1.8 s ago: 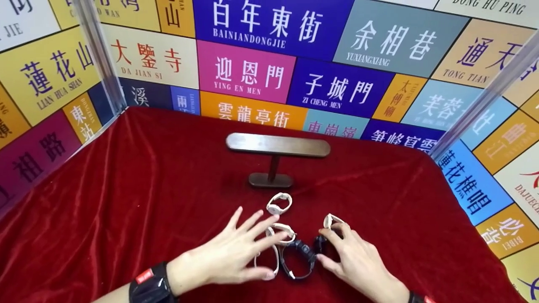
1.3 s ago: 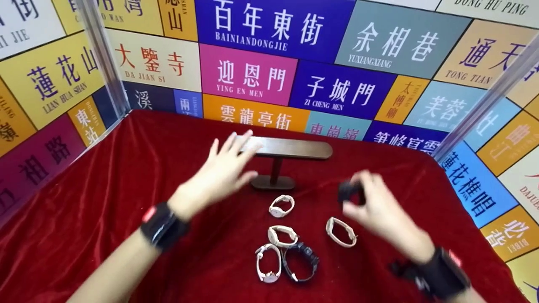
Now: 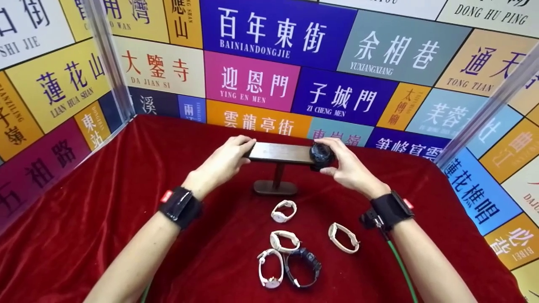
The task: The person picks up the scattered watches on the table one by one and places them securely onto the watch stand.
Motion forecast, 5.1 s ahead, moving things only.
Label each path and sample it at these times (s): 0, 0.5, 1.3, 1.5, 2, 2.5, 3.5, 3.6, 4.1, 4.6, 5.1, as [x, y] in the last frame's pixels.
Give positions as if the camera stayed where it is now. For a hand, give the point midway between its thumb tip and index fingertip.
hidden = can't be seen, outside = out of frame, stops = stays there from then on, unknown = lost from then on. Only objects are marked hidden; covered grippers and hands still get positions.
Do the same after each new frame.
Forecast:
black sports watch: [320, 155] [310, 155] [293, 154] stops
cream watch with hexagonal face: [344, 238] [344, 238] [344, 238] [344, 238] [344, 238] [338, 233] [334, 219] [332, 223] [311, 233] [297, 217] [223, 148]
left hand: [259, 145] [259, 145] [259, 146] [258, 146] [258, 147] [274, 175] [319, 208] [323, 214] [321, 214] [304, 214] [233, 148]
right hand: [323, 152] [312, 153] [295, 152] [295, 152] [331, 158] [337, 228] [333, 218] [331, 221] [312, 231] [305, 212] [333, 149]

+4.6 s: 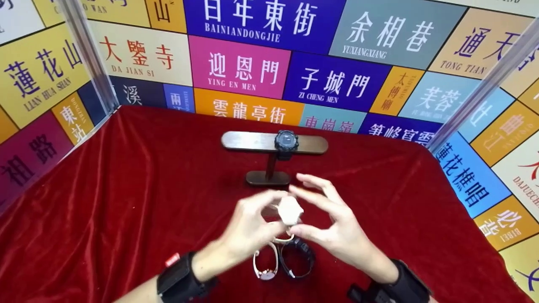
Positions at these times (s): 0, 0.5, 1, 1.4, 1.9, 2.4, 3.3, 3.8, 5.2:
cream watch with hexagonal face: [290, 210] [211, 139] [221, 137] [228, 138] [227, 137] [232, 139] [259, 141] [267, 142] [270, 141]
left hand: [297, 204] [223, 139] [232, 132] [237, 134] [235, 129] [241, 132] [268, 136] [278, 137] [278, 135]
right hand: [298, 203] [326, 137] [321, 139] stops

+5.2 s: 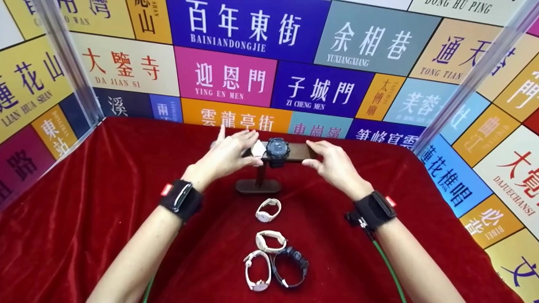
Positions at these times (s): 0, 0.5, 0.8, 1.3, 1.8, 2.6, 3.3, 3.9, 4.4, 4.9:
black sports watch: [291, 266] [291, 266] [291, 266] [291, 266] [289, 271] [309, 233] [312, 221] [308, 226] [288, 217] [224, 164]
left hand: [266, 144] [266, 160] [278, 208] [286, 269] [284, 268] [285, 227] [313, 214] [312, 219] [292, 211] [231, 163]
right hand: [309, 148] [316, 142] [314, 180] [303, 264] [295, 262] [311, 228] [313, 214] [309, 223] [306, 216] [321, 171]

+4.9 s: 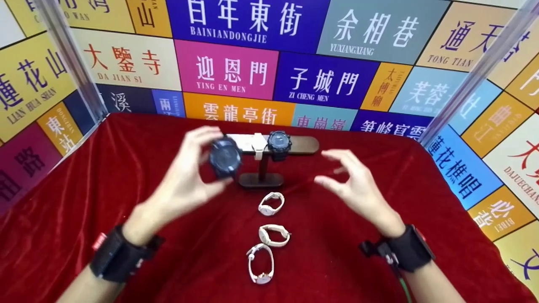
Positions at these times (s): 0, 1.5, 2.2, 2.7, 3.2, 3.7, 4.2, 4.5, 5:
black sports watch: [224, 157] [217, 146] [238, 145] stops
left hand: [232, 156] [226, 142] [245, 144] [246, 144] [248, 142] [241, 131] [287, 208] [290, 261] [284, 259]
right hand: [324, 164] [308, 142] unknown

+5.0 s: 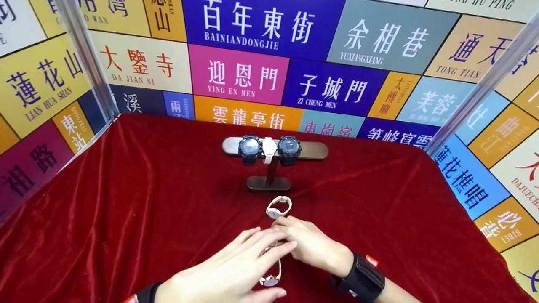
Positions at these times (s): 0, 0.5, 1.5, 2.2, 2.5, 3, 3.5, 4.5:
cream watch with hexagonal face: [282, 232] [282, 228] [312, 201] [313, 204] [312, 202] [325, 183] [331, 177] [325, 151]
left hand: [295, 262] [285, 238] [323, 189] [317, 188] [314, 186] [241, 135] [242, 143] [242, 142]
right hand: [282, 234] [289, 225] [325, 206] [319, 203] [317, 198] [331, 178] [337, 171] [328, 145]

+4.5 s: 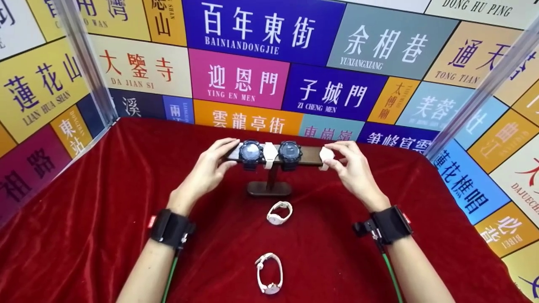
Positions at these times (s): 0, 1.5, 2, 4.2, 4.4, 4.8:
cream watch with hexagonal face: [326, 156] [307, 154] stops
white watch with round face: [279, 213] [279, 213] [279, 213] hidden [291, 211] [298, 209]
left hand: [243, 147] [243, 146] [243, 143] [317, 219] [287, 176] [268, 165]
right hand: [330, 150] [308, 149] [312, 148] [292, 208] [292, 205] [299, 205]

